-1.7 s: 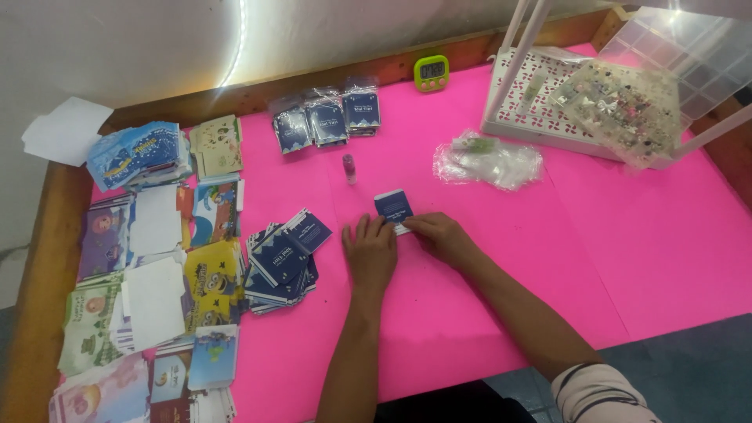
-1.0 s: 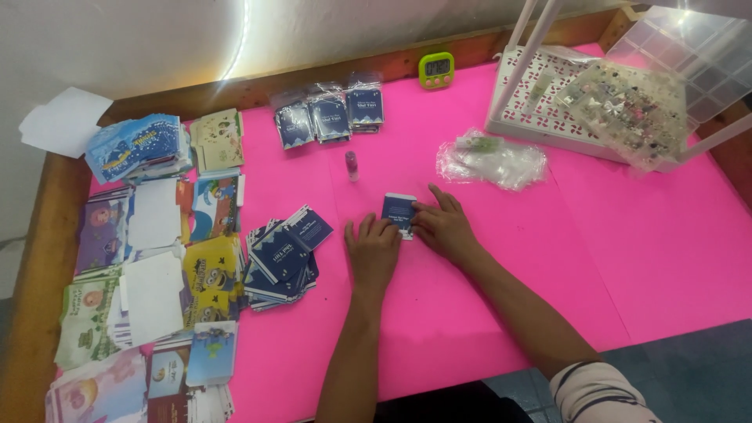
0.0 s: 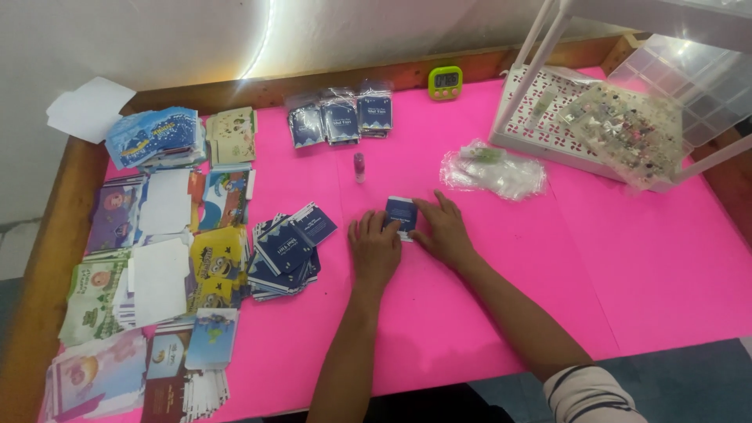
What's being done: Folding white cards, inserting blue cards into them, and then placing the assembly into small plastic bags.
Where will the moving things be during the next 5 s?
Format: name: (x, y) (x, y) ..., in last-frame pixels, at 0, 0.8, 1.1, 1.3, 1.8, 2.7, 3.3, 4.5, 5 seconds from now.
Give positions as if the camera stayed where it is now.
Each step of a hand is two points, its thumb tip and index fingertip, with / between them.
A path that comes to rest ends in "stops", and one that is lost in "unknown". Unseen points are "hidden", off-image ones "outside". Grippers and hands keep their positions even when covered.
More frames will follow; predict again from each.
small clear plastic bag: hidden hidden hidden hidden hidden hidden hidden (442, 204) (429, 222)
left hand: (394, 236)/(398, 224) (392, 229)/(393, 218) (380, 225)/(383, 213) (384, 224)/(387, 213) (399, 224)/(397, 220) (392, 224)/(384, 213) (394, 226)/(396, 225) stops
right hand: (410, 234)/(413, 200) (415, 232)/(413, 194) (419, 221)/(424, 190) (414, 225)/(416, 200) (419, 221)/(415, 204) (415, 225)/(415, 207) (486, 189)/(495, 176) (448, 202)/(445, 204) (399, 243)/(399, 239)

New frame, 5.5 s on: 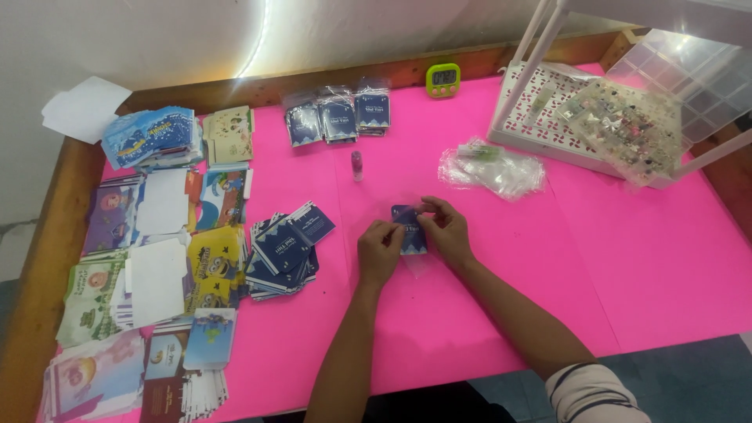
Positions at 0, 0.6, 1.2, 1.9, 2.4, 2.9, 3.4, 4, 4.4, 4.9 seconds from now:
dark blue folded paper envelope: (409, 229) (391, 212) (381, 199) (387, 201) (396, 208) (393, 215) (393, 227) (409, 234) (410, 231) (414, 230)
small clear plastic bag: (415, 239) (415, 248) (414, 246) (420, 250) (423, 256) (430, 255) (422, 251) (421, 248) (427, 248) (425, 243)
left hand: (401, 229)/(403, 232) (377, 221)/(381, 207) (370, 222)/(368, 206) (381, 222)/(374, 207) (387, 226)/(360, 200) (383, 227)/(370, 202) (388, 227)/(378, 204) (389, 224)/(395, 210) (386, 222)/(388, 211) (389, 219)/(394, 215)
right hand: (419, 219)/(422, 198) (414, 226)/(415, 210) (411, 236)/(411, 221) (412, 234)/(410, 219) (412, 236)/(413, 225) (415, 224)/(413, 216) (411, 236)/(407, 225) (412, 229)/(410, 215) (418, 241)/(414, 199) (417, 235)/(415, 198)

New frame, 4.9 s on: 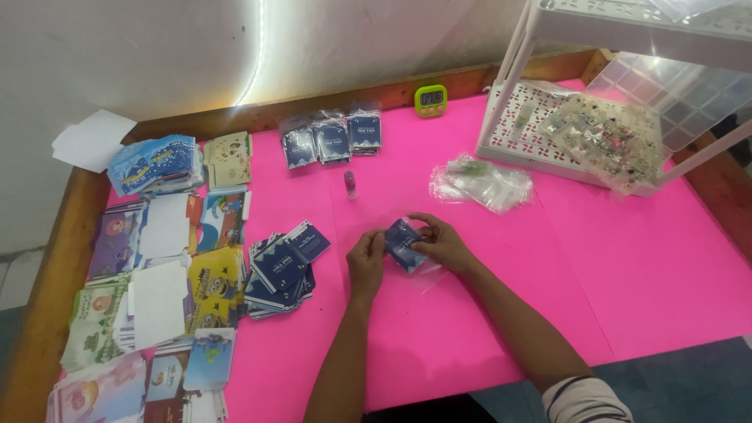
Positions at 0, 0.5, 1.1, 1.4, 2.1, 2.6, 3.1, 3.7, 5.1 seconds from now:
dark blue folded paper envelope: (407, 244) (414, 251) (410, 243) (411, 245) (409, 247) (410, 248) (414, 256) (412, 254) (364, 128)
small clear plastic bag: (417, 257) (418, 256) (410, 247) (411, 248) (409, 250) (410, 250) (413, 252) (409, 249) (365, 120)
left hand: (382, 235)/(387, 231) (396, 245)/(392, 237) (390, 239)/(387, 228) (391, 241)/(389, 229) (393, 244)/(390, 231) (391, 243)/(391, 232) (398, 246)/(397, 238) (391, 243)/(391, 234) (357, 231)/(343, 215)
right hand: (409, 249)/(406, 214) (412, 247)/(410, 212) (410, 254)/(400, 227) (410, 255)/(401, 230) (407, 256)/(399, 233) (407, 257)/(398, 232) (411, 258)/(401, 230) (409, 256)/(402, 227) (379, 165)/(372, 139)

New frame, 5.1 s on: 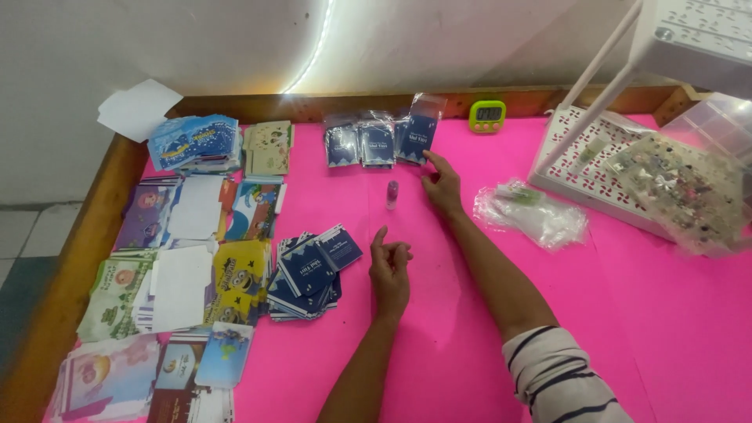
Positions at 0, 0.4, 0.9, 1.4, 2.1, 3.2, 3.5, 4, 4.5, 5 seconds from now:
left hand: (399, 249)/(386, 229) (400, 250)/(389, 232) (400, 250)/(393, 233) (401, 251)/(395, 235) (401, 251)/(396, 236) (403, 251)/(401, 235) (400, 251)/(398, 235) (399, 249)/(398, 234) (406, 250)/(404, 237) (377, 249)/(385, 244)
right hand: (424, 178)/(422, 151) (411, 169)/(416, 151) (415, 162)/(417, 143) (411, 161)/(416, 140) (407, 165)/(421, 142) (397, 163)/(403, 140) (406, 163)/(405, 133) (413, 166)/(414, 131) (429, 188)/(424, 156) (445, 242)/(446, 219)

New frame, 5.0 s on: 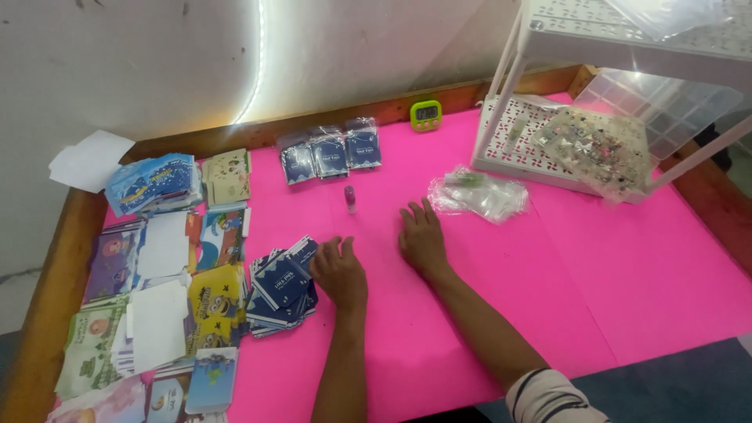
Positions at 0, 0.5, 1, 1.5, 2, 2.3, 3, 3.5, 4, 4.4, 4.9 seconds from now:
unfolded blue card with white back: (294, 271) (291, 272) (392, 259) (381, 249) (389, 257) (390, 262) (392, 266) (397, 260) (388, 256) stops
purple glue stick: (350, 199) (350, 199) (350, 199) (350, 199) (350, 199) (350, 199) (361, 202) (391, 242) (394, 236) (414, 234) (412, 229)
left hand: (344, 247)/(350, 240) (319, 259)/(323, 250) (363, 248)/(344, 236) (342, 252)/(319, 249) (355, 252)/(349, 238) (354, 233)/(345, 223) (367, 204)/(358, 198) (400, 248)/(383, 229) (405, 238)/(394, 224) (420, 238)/(413, 220) (415, 233)/(412, 215)
right hand: (407, 230)/(403, 209) (421, 245)/(418, 227) (420, 248)/(411, 220) (409, 253)/(408, 235) (416, 243)/(414, 238) (414, 246)/(412, 243) (413, 247)/(407, 243) (417, 243)/(417, 237) (425, 251)/(425, 219) (425, 258)/(426, 214) (425, 259)/(426, 214)

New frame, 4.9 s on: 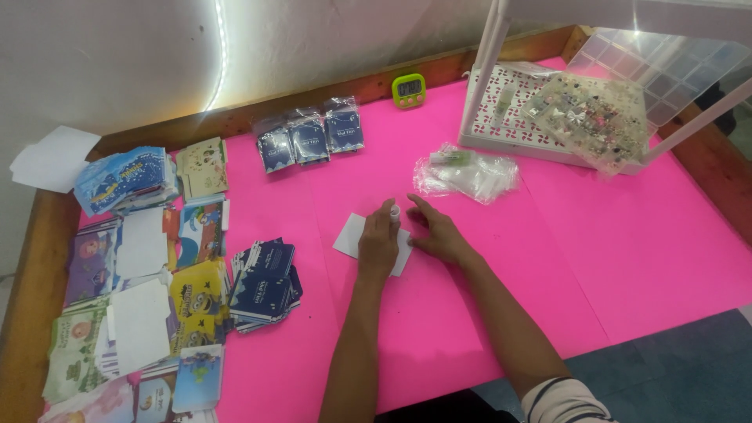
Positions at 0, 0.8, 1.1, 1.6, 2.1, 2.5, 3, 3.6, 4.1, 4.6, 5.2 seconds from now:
purple glue stick: (394, 215) (398, 231) (403, 231) (396, 254) (394, 268) (373, 264) (314, 226) (321, 211) (323, 206) stops
left hand: (396, 219)/(393, 201) (402, 233)/(393, 211) (409, 236)/(408, 219) (403, 255)/(407, 240) (400, 271)/(404, 258) (375, 269)/(372, 247) (323, 224)/(296, 211) (329, 219)/(304, 200) (330, 216)/(302, 200) (332, 219)/(307, 201) (402, 261)/(400, 266)
right hand: (410, 245)/(409, 197) (414, 238)/(406, 203) (413, 238)/(404, 207) (416, 240)/(405, 238) (412, 264)/(403, 242) (409, 266)/(400, 247) (398, 257)/(399, 252) (401, 263)/(411, 207) (398, 257)/(412, 207) stops

